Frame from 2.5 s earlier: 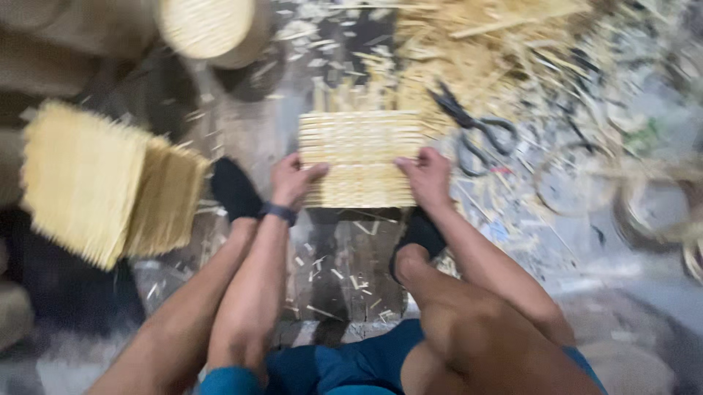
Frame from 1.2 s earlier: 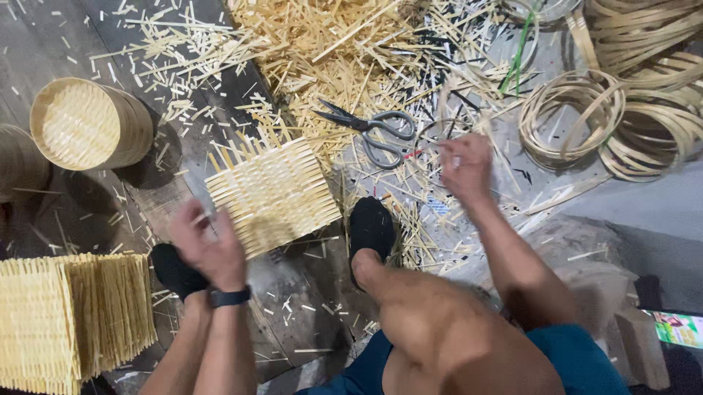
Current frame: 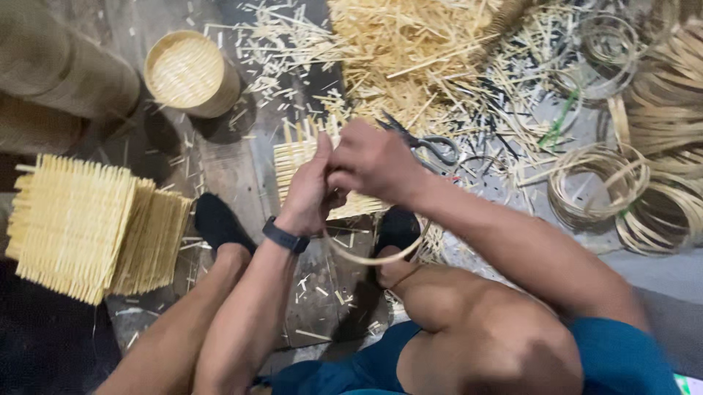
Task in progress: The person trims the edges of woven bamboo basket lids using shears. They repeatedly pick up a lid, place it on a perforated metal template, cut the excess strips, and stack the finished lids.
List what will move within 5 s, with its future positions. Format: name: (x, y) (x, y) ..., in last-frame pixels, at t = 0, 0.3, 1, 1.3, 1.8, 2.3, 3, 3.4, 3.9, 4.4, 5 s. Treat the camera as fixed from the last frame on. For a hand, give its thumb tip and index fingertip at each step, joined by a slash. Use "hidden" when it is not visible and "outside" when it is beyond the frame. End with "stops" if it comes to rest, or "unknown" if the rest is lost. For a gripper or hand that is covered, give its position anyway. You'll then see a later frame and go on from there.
woven bamboo mat: (313, 170) (313, 170) (313, 170) (313, 170) (313, 170) (313, 170) (313, 170) (337, 170) (332, 174) stops
thin bamboo hoop: (373, 225) (331, 141) (311, 158) (327, 173) (327, 174) (329, 173) (330, 179) (336, 174) (332, 172) (333, 172) (329, 176)
left hand: (315, 137)/(339, 169) (260, 136)/(276, 144) (257, 141)/(263, 154) (285, 169)/(284, 168) (291, 177)/(287, 174) (293, 179)/(287, 175) (293, 170)/(287, 165) (320, 136)/(321, 135) (323, 136)/(323, 137) (324, 131)/(313, 123) (300, 157)/(304, 159)
right hand: (336, 181)/(339, 163) (387, 99)/(374, 130) (346, 134)/(350, 143) (359, 158)/(363, 155) (362, 165)/(365, 161) (361, 164)/(363, 160) (362, 165)/(368, 164) (337, 210)/(339, 221) (329, 137)/(330, 130) (330, 118)/(329, 124) (301, 139)/(326, 141)

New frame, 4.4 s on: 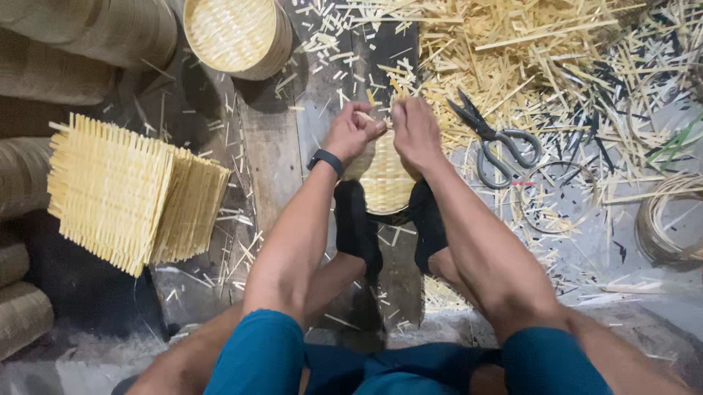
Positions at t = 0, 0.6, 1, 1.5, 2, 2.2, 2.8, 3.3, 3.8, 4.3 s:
woven bamboo mat: (386, 173) (380, 175) (378, 176) (385, 185) (388, 184) (393, 172) (400, 166) (402, 168) (404, 169) (406, 175)
round brown template with block handle: hidden hidden hidden (385, 183) (388, 184) (393, 172) (397, 167) (401, 167) stops
large metal shears: (493, 139) (493, 139) (493, 139) (493, 139) (493, 139) (493, 139) (492, 137) (474, 188) (465, 163) (454, 148)
left hand: (385, 123)/(372, 108) (350, 145)/(354, 146) (381, 164)/(375, 127) (373, 230)/(382, 221) (314, 193)/(316, 183) (306, 181)/(307, 171) (415, 187)/(378, 149) (413, 187)/(400, 141) (411, 189)/(401, 141) (401, 192)/(412, 144)
right hand: (396, 109)/(392, 114) (357, 131)/(385, 136) (519, 122)/(531, 115) (454, 205)/(463, 186) (373, 209)/(363, 159) (378, 199)/(377, 154) (500, 173)/(525, 142) (471, 206)/(489, 187) (470, 176)/(493, 157) (459, 168)/(491, 146)

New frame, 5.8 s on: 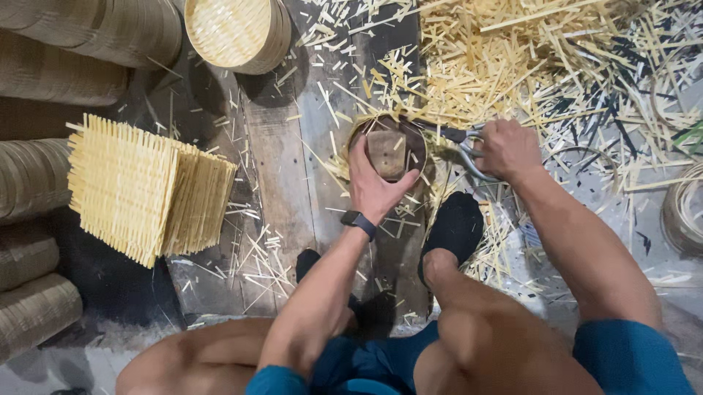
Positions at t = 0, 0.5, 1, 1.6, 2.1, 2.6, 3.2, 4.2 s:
round brown template with block handle: (388, 154) (388, 150) (391, 152) (390, 153) (393, 158) (395, 158) (395, 165) (403, 170)
large metal shears: (457, 138) (449, 132) (442, 131) (449, 131) (458, 135) (452, 135) (511, 106) (509, 108)
left hand: (409, 175)/(363, 135) (400, 181)/(371, 131) (387, 185)/(388, 128) (405, 183)/(396, 133) (410, 187)/(385, 128) (397, 195)/(408, 137) (388, 133)/(375, 112) (370, 175)/(365, 180)
right hand: (469, 147)/(488, 131) (460, 149)/(488, 133) (457, 148)/(476, 124) (472, 138)/(488, 136) (474, 143)/(494, 140) (466, 146)/(490, 126) (508, 142)/(540, 117) (437, 175)/(439, 182)

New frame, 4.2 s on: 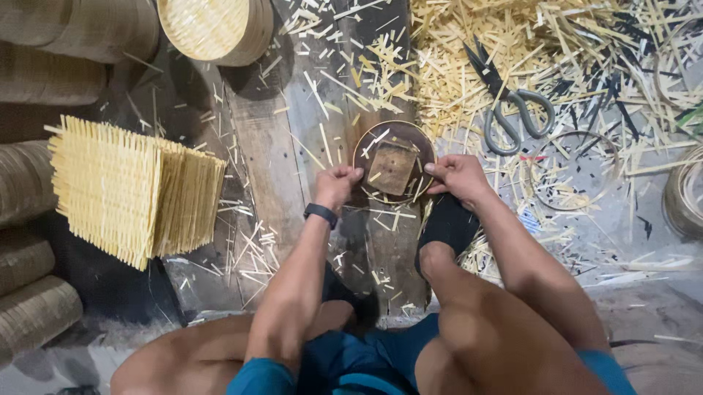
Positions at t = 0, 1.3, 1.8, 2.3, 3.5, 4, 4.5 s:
woven bamboo mat: hidden (388, 150) (357, 147) (345, 130) (201, 5) (207, 34) (207, 34)
thin bamboo hoop: (393, 162) (391, 147) (359, 146) (349, 128) (215, 7) (216, 13) (216, 13)
round brown template with block handle: (393, 162) (411, 160) (490, 141) (486, 141) (481, 141) (370, 149) (382, 159)
left hand: (360, 168)/(355, 173) (384, 163)/(374, 142) (316, 121)/(321, 127) (382, 162)/(380, 143) (227, 60)/(229, 42) (366, 141)/(360, 128) (247, 167)/(242, 159)
right hand: (427, 166)/(430, 172) (400, 160)/(404, 145) (475, 145)/(514, 119) (471, 146)/(503, 117) (468, 144)/(509, 109) (406, 137)/(408, 130) (413, 154)/(411, 146)

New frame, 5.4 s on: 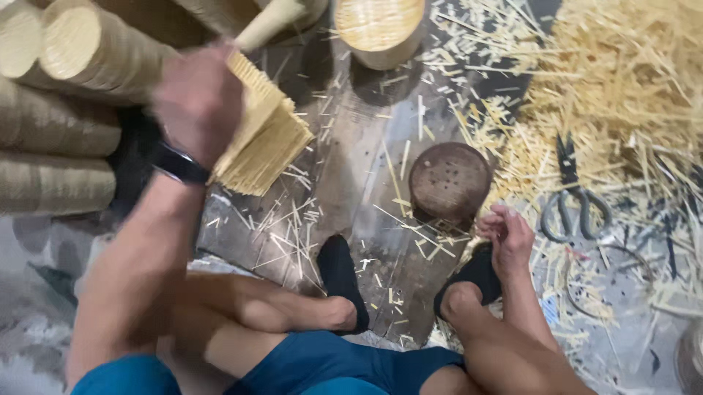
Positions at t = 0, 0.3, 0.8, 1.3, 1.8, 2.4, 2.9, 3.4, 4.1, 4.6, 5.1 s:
woven bamboo mat: (267, 24) (457, 184) (451, 183) (458, 190) (467, 194) (467, 189) (464, 191) (462, 185) (455, 183) (455, 196) (455, 196)
thin bamboo hoop: hidden hidden hidden hidden hidden hidden hidden hidden hidden (596, 276) (664, 248)
left hand: (227, 90)/(239, 68) (420, 233)/(448, 217) (412, 179)/(407, 172) (422, 171)/(425, 149) (449, 179)/(456, 147) (448, 175)/(447, 153) (431, 169)/(411, 148) (415, 182)/(410, 172) (422, 225)/(420, 222) (429, 232)/(428, 232) (585, 268)/(599, 254)
right hand: (512, 211)/(493, 208) (499, 204)/(492, 196) (483, 201)/(493, 201) (493, 196)/(540, 180) (474, 186)/(505, 149) (505, 152)/(506, 155) (520, 202)/(543, 197) (490, 203)/(495, 199) (480, 200)/(492, 197) (560, 277)/(577, 280) (638, 275)/(655, 271)

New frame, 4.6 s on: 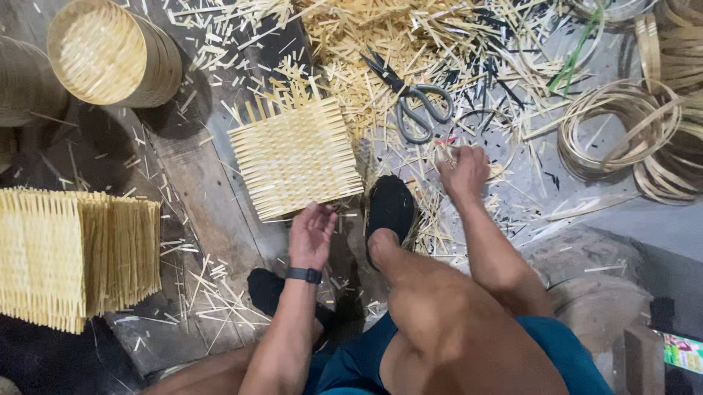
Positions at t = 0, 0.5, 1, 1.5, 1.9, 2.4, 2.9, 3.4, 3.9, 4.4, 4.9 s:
woven bamboo mat: (295, 156) (295, 156) (295, 156) (295, 156) (295, 156) (295, 156) (295, 156) (295, 156) (295, 156) (295, 156) (310, 161)
thin bamboo hoop: (459, 140) (415, 110) (330, 266) (307, 234) (286, 188) (286, 159) (299, 166) (304, 165) (309, 171) (310, 175) (315, 167)
left hand: (315, 207)/(316, 207) (389, 165)/(392, 145) (229, 189)/(269, 200) (224, 166)/(271, 179) (215, 150)/(233, 169) (217, 149)/(231, 160) (262, 176)/(256, 171) (266, 175)/(260, 169) (270, 180)/(264, 176) (270, 182)/(265, 179) (289, 134)/(287, 128)
right hand: (439, 161)/(451, 154) (415, 145)/(424, 133) (269, 224)/(268, 222) (249, 195)/(256, 166) (315, 121)/(327, 150) (329, 143)/(334, 136) (335, 150)/(339, 143) (338, 149)/(342, 141) (339, 154)/(343, 149) (342, 156)/(346, 149) (324, 198)/(328, 212)

